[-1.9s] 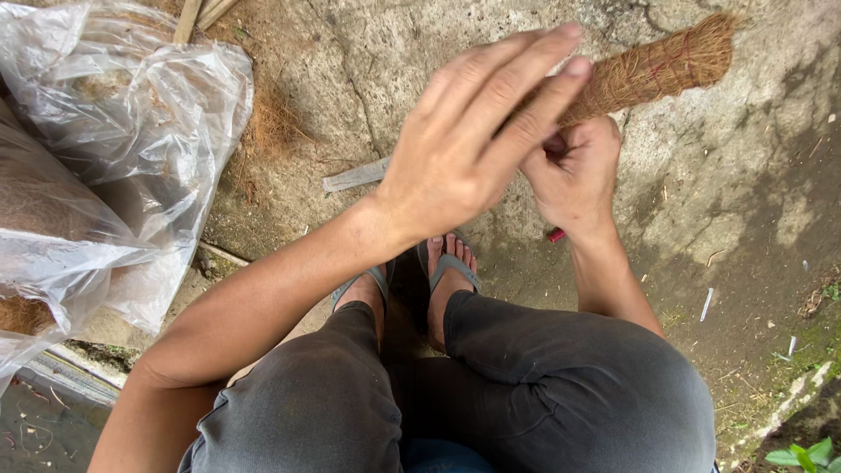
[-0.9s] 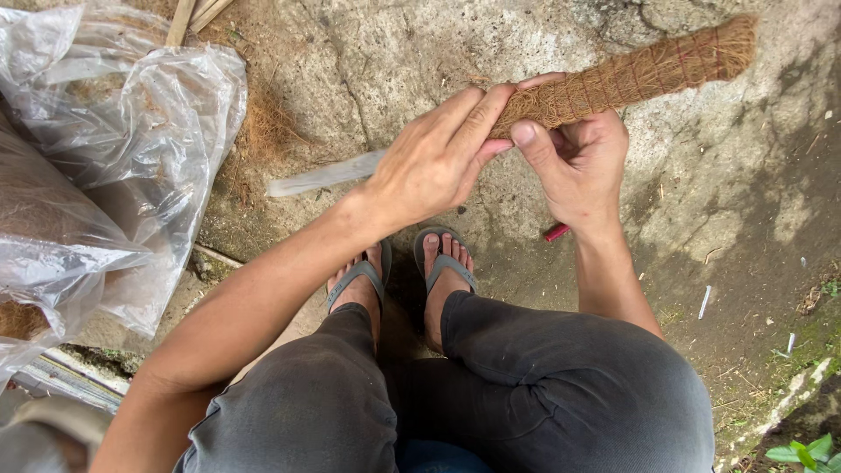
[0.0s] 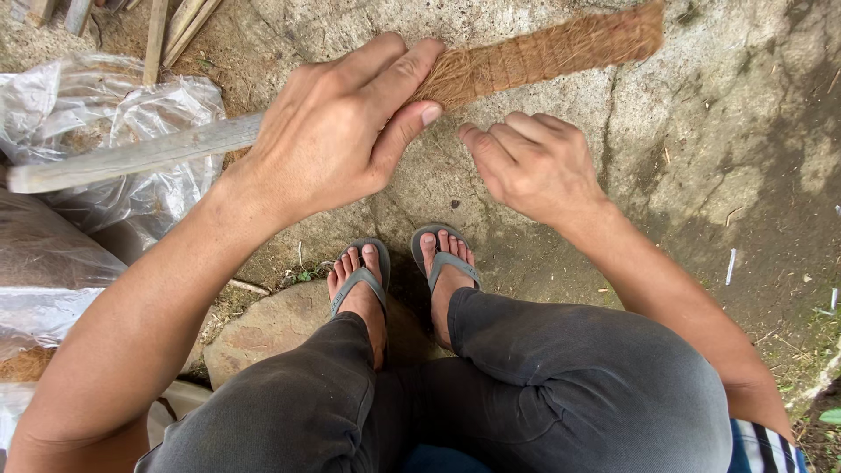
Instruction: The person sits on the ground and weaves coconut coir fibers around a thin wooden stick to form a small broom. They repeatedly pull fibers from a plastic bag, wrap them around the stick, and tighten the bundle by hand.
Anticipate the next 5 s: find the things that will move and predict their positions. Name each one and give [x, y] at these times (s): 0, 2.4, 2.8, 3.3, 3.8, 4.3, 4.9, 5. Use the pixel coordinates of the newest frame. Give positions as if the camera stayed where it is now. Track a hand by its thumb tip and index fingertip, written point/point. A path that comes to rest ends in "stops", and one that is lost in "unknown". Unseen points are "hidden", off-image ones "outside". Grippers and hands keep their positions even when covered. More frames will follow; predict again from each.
coir-wrapped wooden stick: [440, 81] [369, 137] [397, 130] [390, 73] [446, 79] [500, 92] [518, 124] [529, 129]
left hand: [430, 110]/[429, 46] [358, 151]/[367, 120] [386, 148]/[406, 119] [370, 74]/[418, 66] [426, 125]/[429, 64] [434, 119]/[468, 96] [443, 153]/[465, 159] [486, 204]/[479, 173]
right hand: [477, 138]/[471, 137] [703, 21]/[692, 37] [511, 72]/[471, 71] [653, 36]/[622, 108] [446, 102]/[443, 54] [475, 127]/[473, 94] [496, 151]/[487, 119] [502, 150]/[497, 128]

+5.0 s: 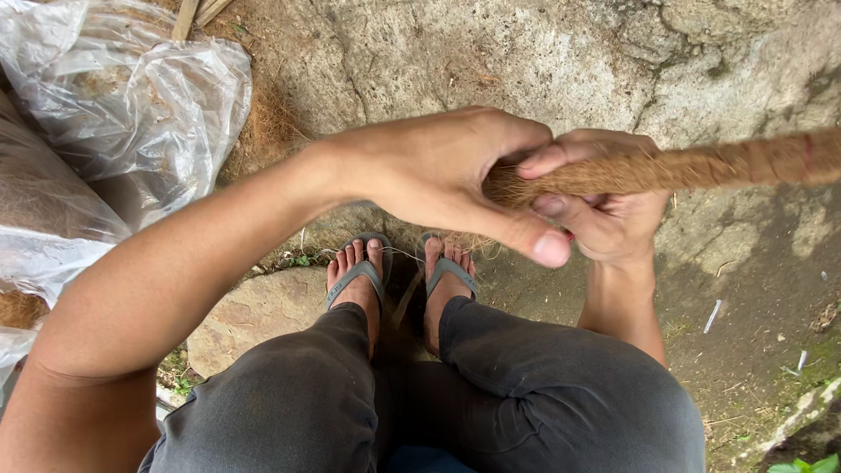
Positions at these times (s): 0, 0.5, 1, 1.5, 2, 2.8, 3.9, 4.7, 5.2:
coir-wrapped wooden stick: [578, 175] [578, 218] [581, 185] [528, 127] [445, 131] [445, 240] [405, 192] [455, 111] [532, 145]
left hand: [534, 245]/[516, 205] [540, 277]/[509, 261] [524, 209]/[508, 227] [471, 127]/[475, 182] [442, 131]/[406, 158] [435, 248]/[402, 242] [397, 198]/[408, 188] [422, 103]/[452, 109] [475, 168]/[493, 149]
right hand: [545, 188]/[544, 166] [562, 247]/[563, 208] [575, 203]/[581, 174] [509, 162]/[508, 162] [478, 217]/[475, 213] [472, 186]/[470, 191] [700, 82]/[704, 117] [554, 160]/[535, 189] [540, 159]/[517, 138]

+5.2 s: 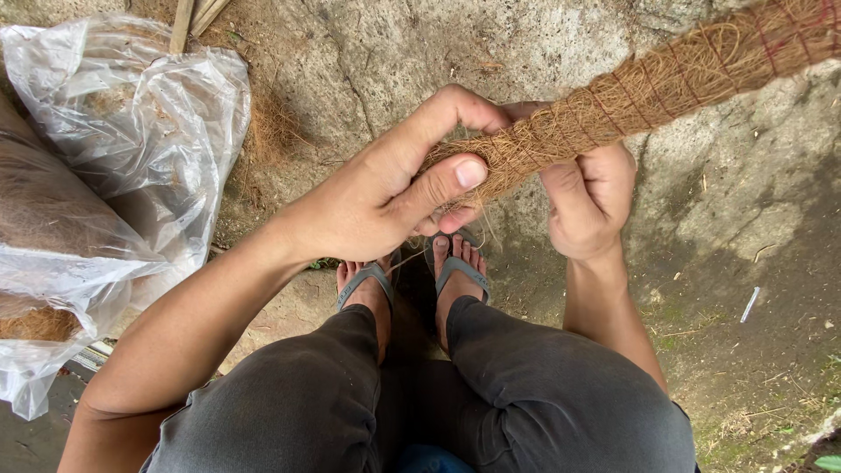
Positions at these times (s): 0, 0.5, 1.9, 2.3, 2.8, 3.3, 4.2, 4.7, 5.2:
coir-wrapped wooden stick: [545, 138] [536, 130] [482, 93] [454, 103] [454, 131] [444, 200] [429, 218] [405, 180] [397, 186]
left hand: [479, 171]/[501, 146] [482, 163]/[491, 129] [459, 109]/[483, 126] [432, 91]/[464, 128] [434, 144]/[417, 140] [420, 210]/[425, 173] [413, 219]/[434, 194] [372, 180]/[402, 159] [369, 192]/[390, 167]
right hand: [556, 152]/[529, 129] [539, 176]/[533, 132] [518, 115]/[516, 111] [530, 156]/[526, 163] [481, 221]/[496, 223] [488, 216]/[504, 201] [444, 183]/[443, 178] [588, 76]/[578, 71] [610, 64]/[628, 105]

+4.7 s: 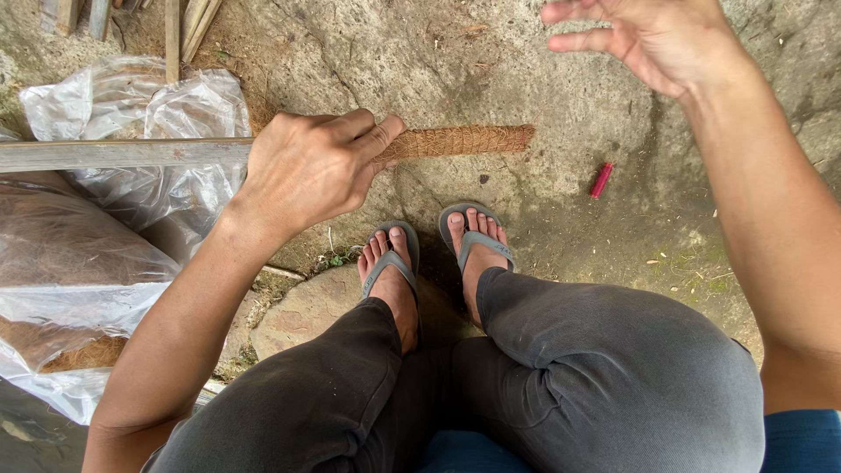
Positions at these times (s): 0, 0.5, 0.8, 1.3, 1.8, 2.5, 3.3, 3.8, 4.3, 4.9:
coir-wrapped wooden stick: [401, 145] [395, 155] [407, 113] [388, 27] [457, 33] [522, 48] [547, 48] [525, 44] [529, 46] [523, 31]
left hand: [366, 151]/[393, 123] [367, 166]/[385, 137] [381, 137]/[395, 101] [354, 74]/[390, 48] [415, 109]/[433, 45] [468, 127]/[452, 48] [450, 113]/[464, 94] [458, 92]/[485, 101] [455, 123]/[475, 108] [459, 95]/[464, 33]
right hand: outside outside/[634, 7] outside [426, 86]/[438, 95] outside/[528, 28] [497, 98]/[491, 62] [524, 98]/[512, 48] [521, 87]/[515, 59] [536, 92]/[520, 48] [515, 68]/[550, 87]

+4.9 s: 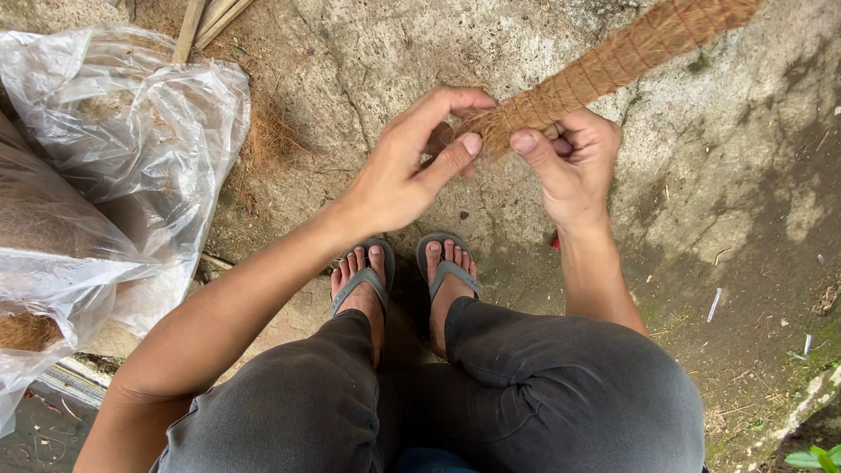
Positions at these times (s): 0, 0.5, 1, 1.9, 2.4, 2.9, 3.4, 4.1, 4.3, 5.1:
coir-wrapped wooden stick: [532, 110] [492, 89] [446, 85] [471, 209] [459, 214] [426, 192] [377, 187] [323, 126] [299, 112] [230, 131]
red thread spool: [555, 240] [555, 240] [555, 240] [555, 240] [555, 240] [555, 240] [545, 236] [489, 175] [483, 184] [488, 200]
left hand: [478, 147]/[490, 102] [467, 122]/[463, 126] [434, 101]/[424, 116] [457, 232]/[465, 188] [432, 215]/[462, 193] [391, 182]/[422, 178] [368, 200]/[375, 179] [314, 138]/[316, 116] [297, 128]/[292, 106] [219, 127]/[223, 118]
right hand: [521, 136]/[541, 155] [506, 113]/[509, 107] [492, 170]/[494, 174] [490, 184]/[510, 187] [473, 189]/[476, 182] unknown

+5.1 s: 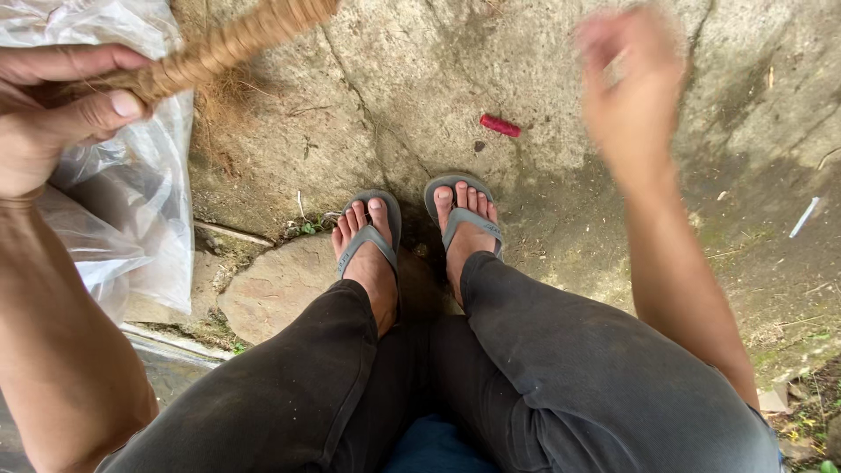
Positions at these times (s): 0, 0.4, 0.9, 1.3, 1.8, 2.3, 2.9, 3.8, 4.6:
coir-wrapped wooden stick: [164, 79] outside outside outside outside [323, 17] [464, 23] [399, 68] outside
left hand: [145, 77]/[149, 61] outside/[172, 7] outside outside outside [267, 54]/[325, 24] [392, 106]/[419, 15] [359, 164]/[350, 91] [443, 104]/outside
right hand: [593, 55]/[602, 38] [546, 128]/[538, 114] outside unknown

